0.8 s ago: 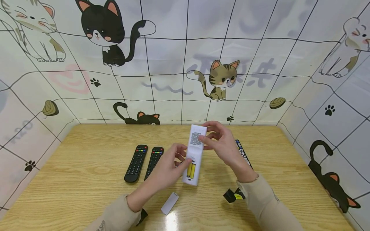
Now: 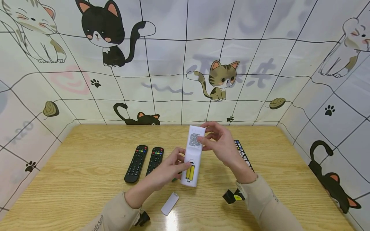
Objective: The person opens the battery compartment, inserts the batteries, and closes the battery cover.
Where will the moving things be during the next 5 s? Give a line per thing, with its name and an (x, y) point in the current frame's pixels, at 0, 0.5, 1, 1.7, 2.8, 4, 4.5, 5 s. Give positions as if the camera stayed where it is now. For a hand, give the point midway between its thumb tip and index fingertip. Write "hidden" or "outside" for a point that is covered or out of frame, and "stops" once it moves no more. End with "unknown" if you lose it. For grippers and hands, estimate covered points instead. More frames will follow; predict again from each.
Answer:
white battery cover: (170, 203) (170, 203) (170, 203) (170, 203) (170, 203) (170, 204) (173, 200) (177, 197)
left hand: (193, 159) (192, 159) (192, 160) (192, 159) (185, 185) (181, 201) (183, 198) (185, 196)

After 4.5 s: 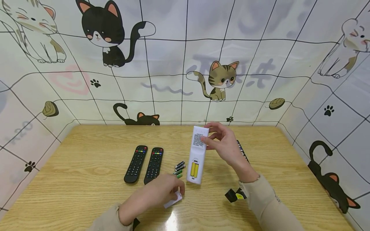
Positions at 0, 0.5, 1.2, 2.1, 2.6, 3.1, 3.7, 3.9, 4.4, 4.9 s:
white battery cover: (173, 200) (176, 197) (185, 184) (191, 173) stops
left hand: (183, 198) (185, 196) (191, 181) (195, 171) (196, 170) (194, 169) (193, 167) (191, 162) stops

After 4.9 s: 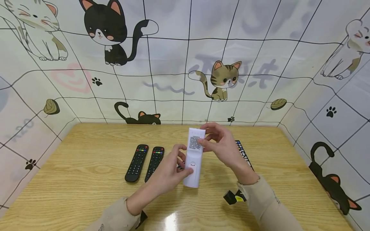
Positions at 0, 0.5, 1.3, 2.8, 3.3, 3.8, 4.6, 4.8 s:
white remote control: (194, 157) (198, 156) (198, 157) (203, 152) (212, 156) (221, 160) (226, 165) (227, 165)
left hand: (192, 160) (193, 161) (196, 162) (193, 162) (187, 165) (175, 161) (164, 160) (164, 160)
right hand: (201, 135) (203, 134) (203, 133) (203, 136) (208, 140) (216, 144) (221, 154) (220, 155)

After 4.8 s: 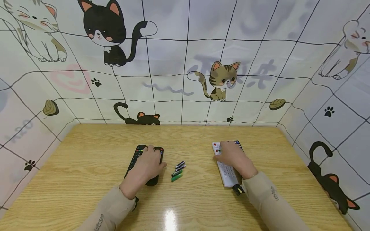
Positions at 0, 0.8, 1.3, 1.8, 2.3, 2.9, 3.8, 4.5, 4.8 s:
short black remote control: (155, 166) (155, 166) (157, 164) (164, 158) (174, 151) (177, 144) (182, 147) (180, 146) (180, 145)
black battery cover: hidden hidden hidden hidden hidden (182, 159) (187, 161) (188, 156) (190, 155)
left hand: (163, 160) (163, 158) (166, 151) (173, 144) (179, 137) (175, 131) (181, 135) (178, 133) (178, 133)
right hand: (219, 155) (215, 150) (210, 151) (202, 152) (188, 159) (182, 159) (186, 163) (188, 155) (190, 154)

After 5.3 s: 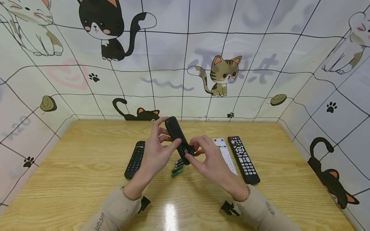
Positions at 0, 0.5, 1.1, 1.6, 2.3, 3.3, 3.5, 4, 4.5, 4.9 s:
short black remote control: (179, 141) (179, 141) (177, 142) (170, 134) (169, 134) (167, 133) (166, 133) (167, 134) stops
black battery cover: (190, 150) (189, 150) (190, 147) (194, 146) (193, 164) hidden hidden (196, 169) stops
green battery: (177, 173) (177, 173) (177, 173) (177, 173) (177, 173) (177, 173) (177, 173) (175, 178) (177, 174) (182, 163)
left hand: (177, 129) (178, 130) (176, 129) (168, 124) stops
right hand: (190, 150) (190, 150) (191, 149) (193, 147) (194, 166) (179, 177) (178, 178) (179, 182) (178, 177) (180, 167)

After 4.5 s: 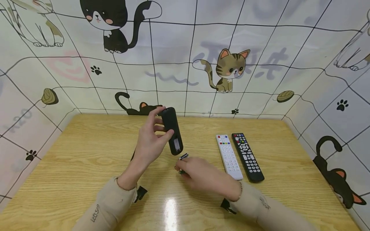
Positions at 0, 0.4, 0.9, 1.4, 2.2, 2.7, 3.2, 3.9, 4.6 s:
short black remote control: (172, 131) (173, 132) (175, 134) (179, 136) (181, 136) (183, 136) (184, 136) (183, 136) (174, 130)
green battery: (181, 171) (186, 161) (188, 151) (186, 152) (186, 153) (188, 152) (188, 152) (186, 151) (178, 146)
left hand: (172, 120) (172, 121) (175, 122) (178, 124) (180, 125) (182, 125) (183, 126) (182, 125) (173, 119)
right hand: (182, 174) (184, 165) (187, 153) (188, 150) (188, 147) (189, 140) (187, 142) (184, 143) (188, 147)

